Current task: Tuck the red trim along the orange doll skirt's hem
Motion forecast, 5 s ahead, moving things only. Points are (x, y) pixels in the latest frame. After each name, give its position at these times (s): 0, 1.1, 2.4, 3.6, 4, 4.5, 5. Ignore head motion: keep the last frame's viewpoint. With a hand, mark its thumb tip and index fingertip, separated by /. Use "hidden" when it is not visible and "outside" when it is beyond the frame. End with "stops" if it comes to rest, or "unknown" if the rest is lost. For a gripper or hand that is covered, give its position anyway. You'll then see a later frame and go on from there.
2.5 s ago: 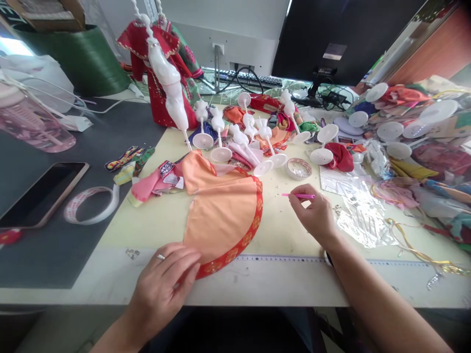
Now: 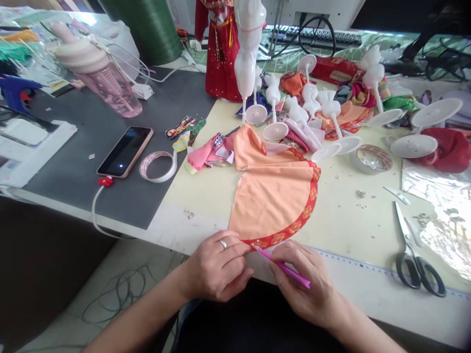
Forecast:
pink pen-shaped tool: (283, 267) (394, 241) (447, 234) (302, 260) (299, 260) (299, 259) (304, 260)
left hand: (248, 269)/(245, 268) (245, 262)/(247, 264) (246, 259)/(252, 259) (248, 269)/(252, 263) (253, 272)/(259, 262) (262, 273)/(270, 261) (261, 275)/(267, 261)
right hand: (277, 264)/(274, 267) (372, 232)/(377, 234) (430, 223)/(425, 229) (292, 254)/(290, 260) (290, 254)/(290, 259) (290, 256)/(289, 261) (292, 254)/(293, 259)

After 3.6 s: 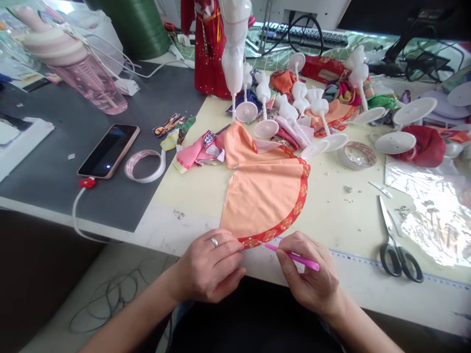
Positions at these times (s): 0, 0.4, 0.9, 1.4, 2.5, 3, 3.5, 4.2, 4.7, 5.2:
orange doll skirt with red trim: (263, 189) (263, 189) (263, 189) (263, 189) (264, 188) (264, 188) (264, 189) (265, 191) (265, 191) (269, 179)
pink pen-shaped tool: (291, 256) (289, 256) (289, 255) (294, 255) (311, 256) (311, 256) (311, 257) (311, 259) (310, 260) (310, 264)
left hand: (240, 268)/(243, 261) (244, 270)/(250, 260) (254, 270)/(261, 258) (253, 272)/(259, 259) (253, 275)/(256, 237) (250, 281)/(252, 234) (250, 276)/(254, 237) (223, 232)/(221, 209) (233, 244)/(236, 242) (240, 207)/(239, 212)
right hand: (282, 250)/(280, 256) (280, 251)/(280, 256) (280, 252)/(280, 257) (283, 250)/(283, 255) (296, 253)/(296, 255) (296, 253)/(296, 254) (296, 253)/(296, 253) (295, 255)/(295, 254) stops

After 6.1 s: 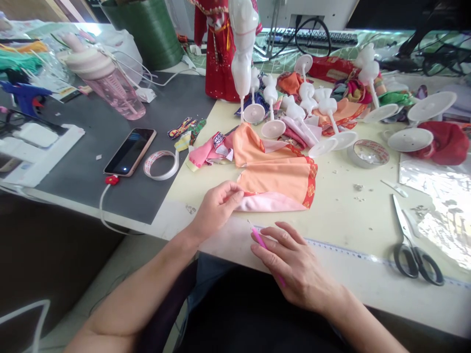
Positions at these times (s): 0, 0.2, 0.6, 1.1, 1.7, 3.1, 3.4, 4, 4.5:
orange doll skirt with red trim: (274, 174) (274, 173) (274, 175) (273, 188) (270, 191) (253, 195) (248, 195) (255, 189) (258, 202)
pink pen-shaped tool: (266, 250) (261, 240) (286, 267) (320, 267) (319, 265) (332, 266) (334, 267) (334, 266) (387, 260)
left hand: (246, 191)/(245, 195) (244, 189)/(244, 194) (247, 207)/(249, 211) (247, 251)/(260, 238) (261, 185)/(260, 163) (282, 168)/(284, 170) (277, 152)/(275, 157) (283, 132)/(282, 136) (265, 203)/(275, 198)
right hand: (276, 261)/(252, 250) (275, 255)/(250, 242) (287, 270)/(268, 262) (312, 263)/(301, 255) (312, 262)/(300, 253) (322, 266)/(316, 255) (324, 267)/(318, 255) (323, 265)/(316, 255) (357, 255)/(368, 244)

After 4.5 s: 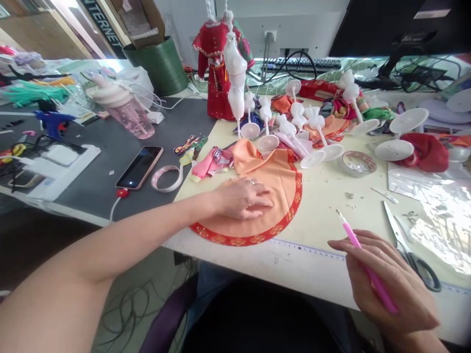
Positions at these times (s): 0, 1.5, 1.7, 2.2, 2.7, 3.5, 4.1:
orange doll skirt with red trim: (254, 211) (248, 203) (248, 204) (252, 200) (252, 190) stops
pink pen-shaped tool: (366, 260) (329, 176) (332, 176) (277, 206) (264, 223) (261, 230) (260, 231)
left hand: (260, 212)/(270, 206) (260, 194)/(269, 185) (258, 194)/(269, 184) (253, 197)/(263, 186) (247, 208)/(238, 202) (238, 228)/(233, 220) (238, 228)/(231, 218)
right hand: (344, 258)/(345, 244) (321, 175)/(319, 178) (324, 174)/(322, 177) (273, 204)/(271, 208) (258, 223)/(258, 229) (255, 231)/(254, 235) (255, 233)/(252, 236)

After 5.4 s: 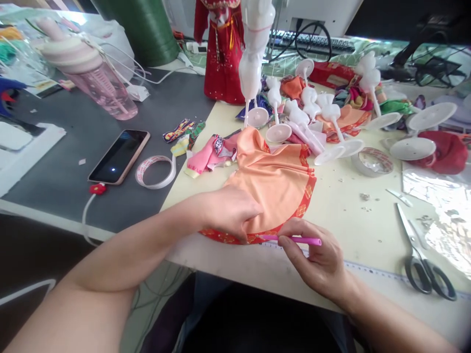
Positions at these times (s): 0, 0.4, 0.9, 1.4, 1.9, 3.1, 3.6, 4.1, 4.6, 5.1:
orange doll skirt with red trim: (268, 190) (268, 192) (270, 192) (267, 209) (263, 202) (267, 195) (267, 195) (269, 195) (271, 192) (271, 192)
pink pen-shaped tool: (291, 239) (308, 241) (459, 240) (444, 240) outside (362, 179) (367, 182) (371, 181) (357, 215) (288, 246)
left hand: (247, 233)/(244, 224) (252, 235)/(247, 224) (261, 226)/(250, 221) (286, 197)/(296, 175) (297, 197)/(301, 172) (262, 166)/(265, 162) (262, 167)/(264, 164) (262, 167)/(264, 163) (257, 212)/(255, 214) (245, 218)/(244, 226)
right hand: (283, 240)/(283, 244) (303, 244)/(296, 240) (432, 256)/(434, 242) (429, 254)/(424, 249) (464, 246)/(459, 219) (358, 179)/(356, 182) (362, 182)/(362, 185) (364, 181)/(364, 184) (347, 213)/(347, 214) (286, 249)/(283, 248)

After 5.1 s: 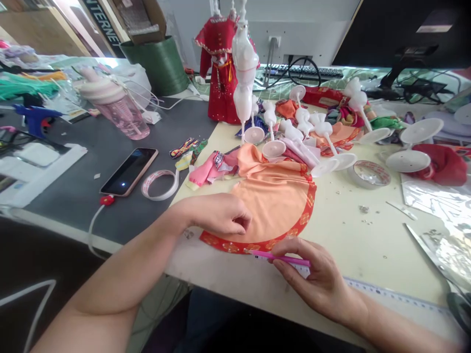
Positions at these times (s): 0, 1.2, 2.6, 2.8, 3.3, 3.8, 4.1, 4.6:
pink pen-shaped tool: (281, 258) (278, 264) (381, 181) (369, 185) (367, 185) (335, 234) (289, 253) (286, 251)
left hand: (240, 229)/(238, 237) (241, 240)/(240, 245) (242, 242)/(239, 240) (245, 243)/(240, 241) (247, 244)/(240, 241) (248, 234)/(245, 240) (246, 234)/(242, 239) (247, 238)/(244, 240)
right hand: (279, 262)/(276, 260) (277, 267)/(271, 266) (376, 181)/(377, 182) (360, 186)/(359, 185) (357, 185)/(359, 186) (327, 233)/(325, 232) (289, 258)/(283, 253) (285, 254)/(280, 251)

